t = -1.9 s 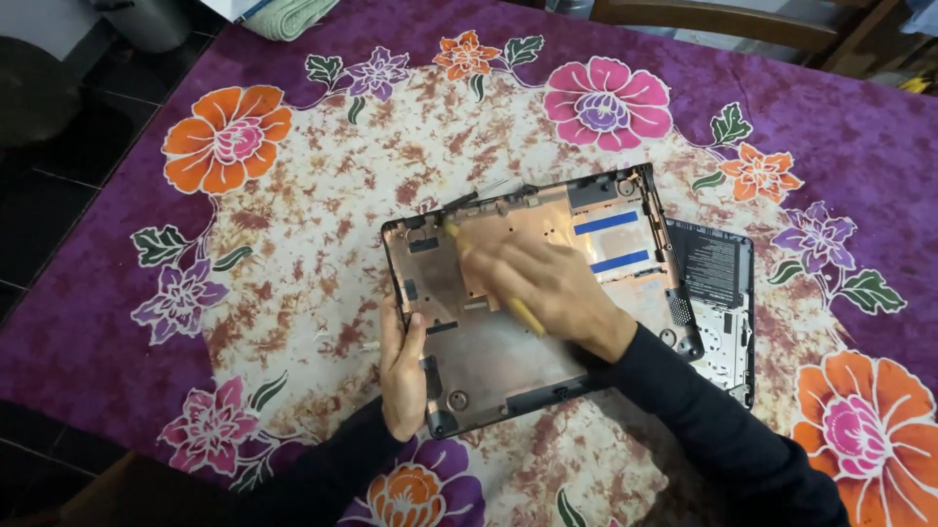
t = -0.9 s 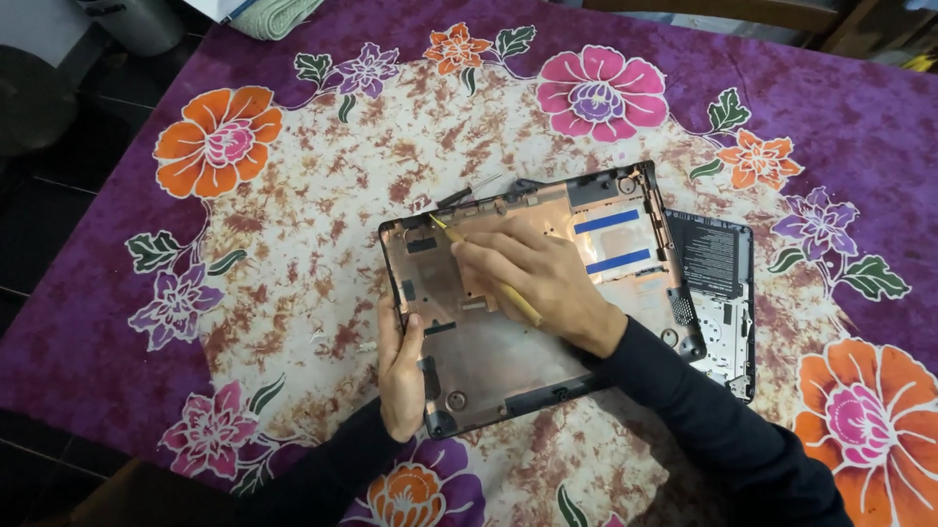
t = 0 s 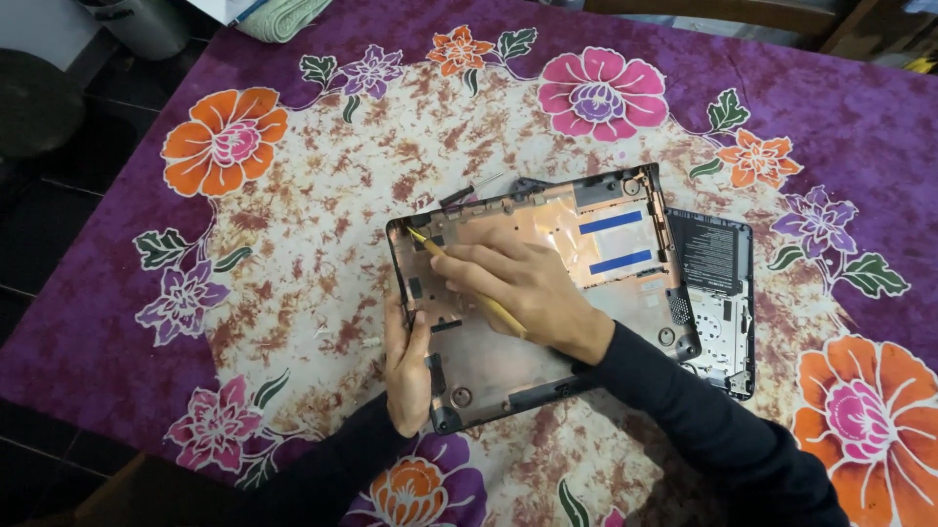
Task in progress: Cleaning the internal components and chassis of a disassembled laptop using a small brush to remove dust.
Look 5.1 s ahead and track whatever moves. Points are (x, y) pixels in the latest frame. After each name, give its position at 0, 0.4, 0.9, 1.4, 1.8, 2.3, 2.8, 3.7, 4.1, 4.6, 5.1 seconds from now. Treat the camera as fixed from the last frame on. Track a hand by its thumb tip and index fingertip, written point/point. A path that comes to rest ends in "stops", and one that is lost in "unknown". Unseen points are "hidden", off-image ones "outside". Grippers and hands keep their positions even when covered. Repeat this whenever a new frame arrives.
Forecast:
small yellow-handled brush: (465, 280) (463, 284) (469, 283) (478, 260) (486, 259) (484, 264) (474, 253) (475, 268) (468, 291) (469, 307) (465, 308)
left hand: (419, 315)/(409, 284) (422, 318)/(403, 289) (424, 317)/(419, 288) (425, 321)/(402, 295) (426, 321)/(401, 300) (415, 315)/(413, 287) (397, 323)/(403, 290) (396, 324)/(405, 295) (383, 301)/(406, 272) (365, 300)/(414, 273) (396, 296)/(402, 278)
right hand: (456, 285)/(439, 260) (453, 291)/(434, 273) (462, 285)/(442, 265) (469, 267)/(458, 250) (467, 259)/(454, 251) (465, 266)/(446, 256) (449, 250)/(431, 246) (447, 276)/(446, 296) (441, 291)/(437, 300) (442, 317)/(434, 328) (443, 315)/(435, 326)

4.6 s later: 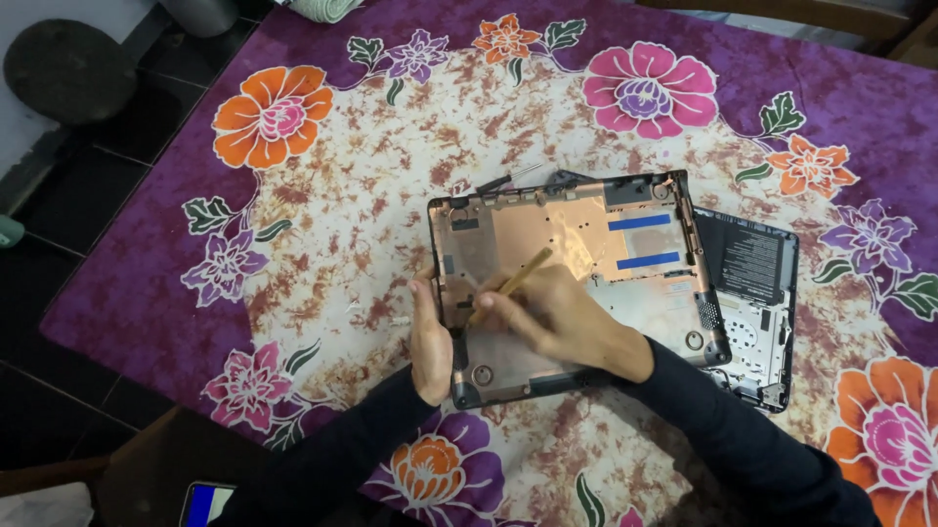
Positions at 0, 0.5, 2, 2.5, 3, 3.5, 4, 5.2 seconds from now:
laptop bottom cover with copper lining: (576, 287) (573, 283) (570, 273) (557, 250) (468, 207) (449, 195) stops
small yellow-handled brush: (507, 290) (503, 291) (511, 318) (524, 313) (562, 272) (586, 264) (600, 238) (623, 209)
left hand: (404, 276)/(450, 254) (431, 276)/(436, 260) (423, 285)/(431, 273) (423, 260)/(422, 238) (399, 277)/(368, 262) (393, 275)/(338, 257) (393, 274)/(358, 254) (401, 288)/(329, 285)
right hand: (480, 298)/(471, 308) (481, 296)/(472, 306) (485, 337)/(486, 354) (500, 328)/(502, 344) (534, 279)/(533, 292) (557, 270)/(577, 301) (578, 242)/(571, 254) (595, 212)/(593, 224)

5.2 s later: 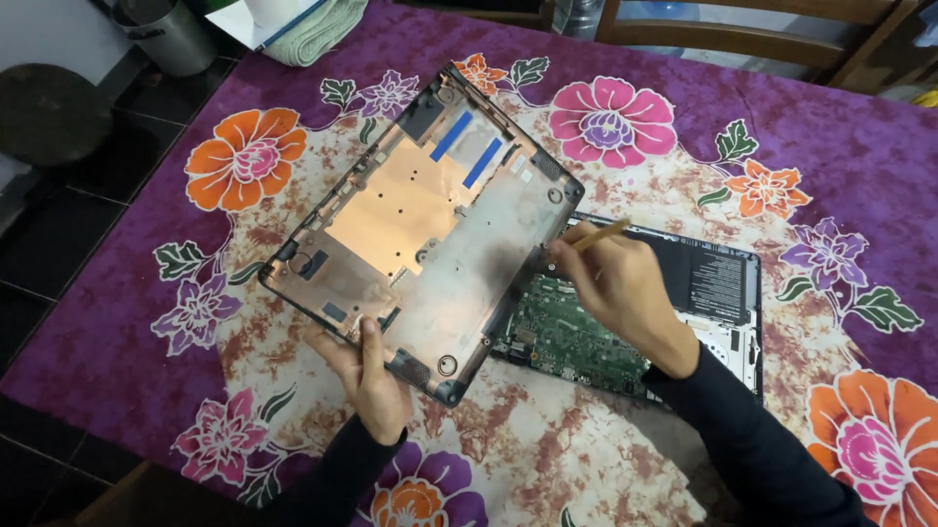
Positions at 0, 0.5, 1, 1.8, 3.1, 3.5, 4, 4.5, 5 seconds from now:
laptop bottom cover with copper lining: (425, 234) (430, 233) (432, 236) (442, 242) (452, 251) (454, 252) (469, 260) (477, 263) (483, 276)
small yellow-handled brush: (583, 243) (605, 231) (614, 224) (668, 188) (665, 191) (648, 200) (623, 222) (528, 314) (543, 332)
left hand: (373, 328)/(302, 327) (368, 327)/(305, 321) (362, 322)/(308, 306) (366, 319)/(319, 303) (369, 321)/(338, 299) (373, 321)/(342, 294) (386, 322)/(357, 297) (389, 335)/(335, 319) (397, 330)/(377, 326)
right hand: (557, 247)/(557, 258) (573, 237)/(572, 242) (591, 222)/(588, 231) (640, 186)/(637, 191) (641, 188)/(639, 201) (624, 199)/(614, 216) (596, 219)/(596, 218) (517, 311)/(516, 288) (531, 308)/(507, 309)

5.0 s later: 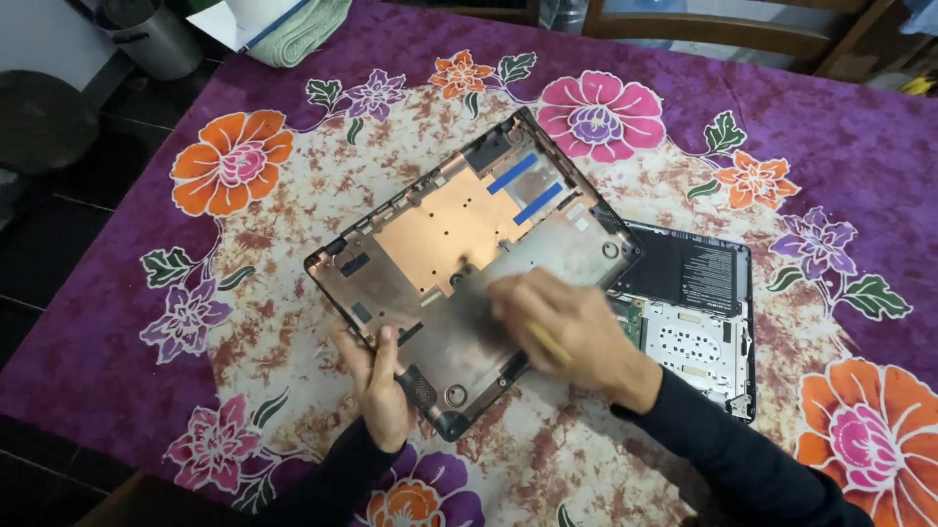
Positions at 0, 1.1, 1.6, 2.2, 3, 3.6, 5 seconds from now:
laptop bottom cover with copper lining: (472, 271) (487, 266) (493, 272) (510, 284) (509, 289) (510, 292) (514, 297)
small yellow-handled brush: (531, 325) (578, 274) (570, 257) (549, 268) (530, 286) (531, 296) (551, 287)
left hand: (387, 327)/(367, 324) (393, 326)/(377, 319) (390, 327)/(375, 309) (392, 334)/(359, 305) (393, 331)/(380, 313) (395, 335)/(384, 314) (392, 341)/(358, 318)
right hand: (518, 301)/(494, 303) (576, 259)/(544, 268) (576, 248)/(547, 243) (530, 263)/(526, 236) (518, 284)/(506, 260) (510, 289)/(499, 277) (526, 276)/(522, 263)

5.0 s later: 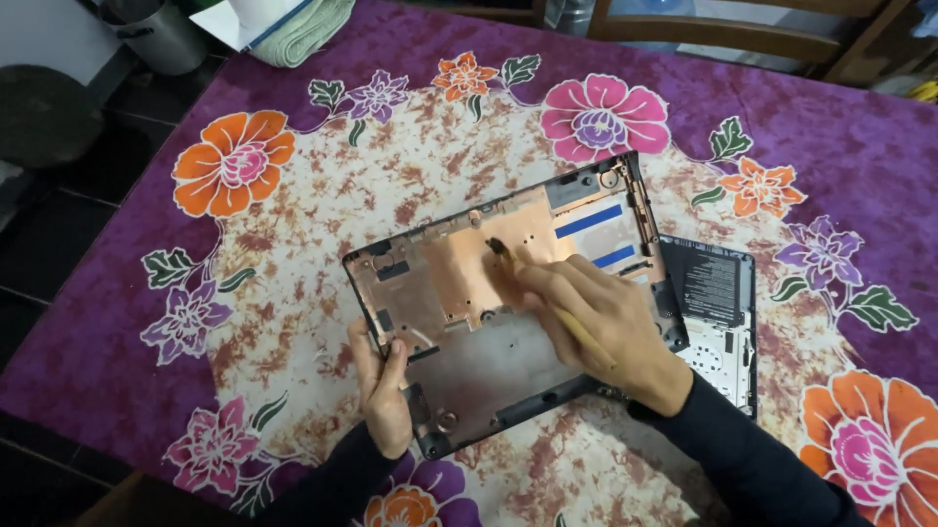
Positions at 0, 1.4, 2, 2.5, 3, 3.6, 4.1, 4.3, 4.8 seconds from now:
laptop bottom cover with copper lining: (516, 305) (509, 299) (504, 295) (466, 261) (378, 249) (435, 256) (553, 283) (553, 280) (576, 305)
small yellow-handled brush: (554, 305) (546, 300) (449, 362) (755, 297) (783, 331) (563, 431) (607, 457) stops
left hand: (393, 348)/(359, 323) (390, 335)/(386, 324) (386, 329)/(385, 312) (340, 318)/(324, 295) (270, 322)/(273, 300) (313, 309)/(324, 308) (409, 302)/(430, 303) (416, 298)/(439, 300) (434, 303)/(453, 328)
right hand: (529, 292)/(525, 279) (536, 299)/(530, 298) (489, 359)/(482, 363) (733, 265)/(699, 260) (759, 343)/(747, 314) (570, 423)/(533, 420) (719, 362)/(747, 320) (742, 361)/(771, 318) (775, 334)/(762, 325)

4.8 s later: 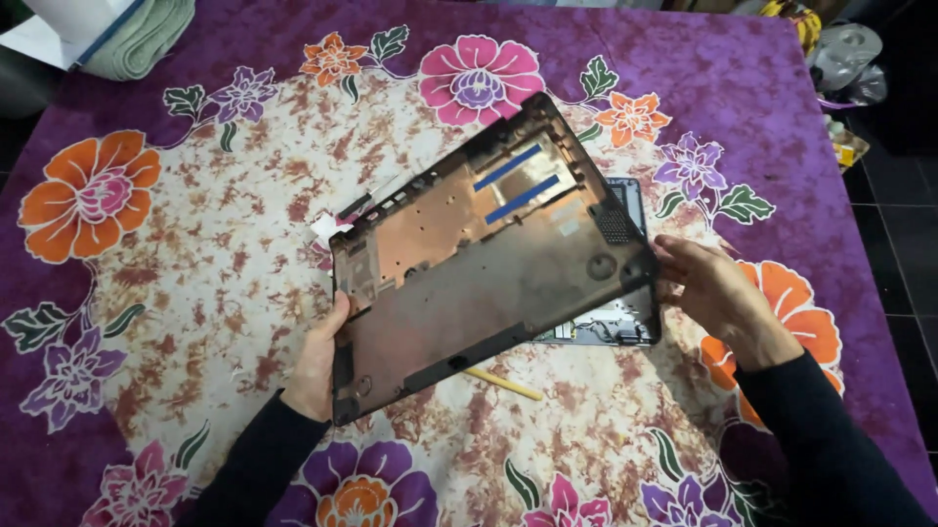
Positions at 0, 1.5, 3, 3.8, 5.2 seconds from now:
laptop bottom cover with copper lining: (484, 261) (483, 242) (418, 316) (442, 327) (501, 302)
laptop body with exposed motherboard and battery: (601, 315) (601, 315) (601, 315) (551, 269) (579, 205)
left hand: (343, 290)/(369, 310) (387, 317)/(421, 302) (352, 306)/(361, 313) (382, 294)/(380, 307) (496, 312)/(489, 296)
right hand: (663, 245)/(655, 241) (643, 236)/(665, 245) (654, 248)/(669, 220) (644, 207)/(637, 218) (742, 186)/(722, 213)

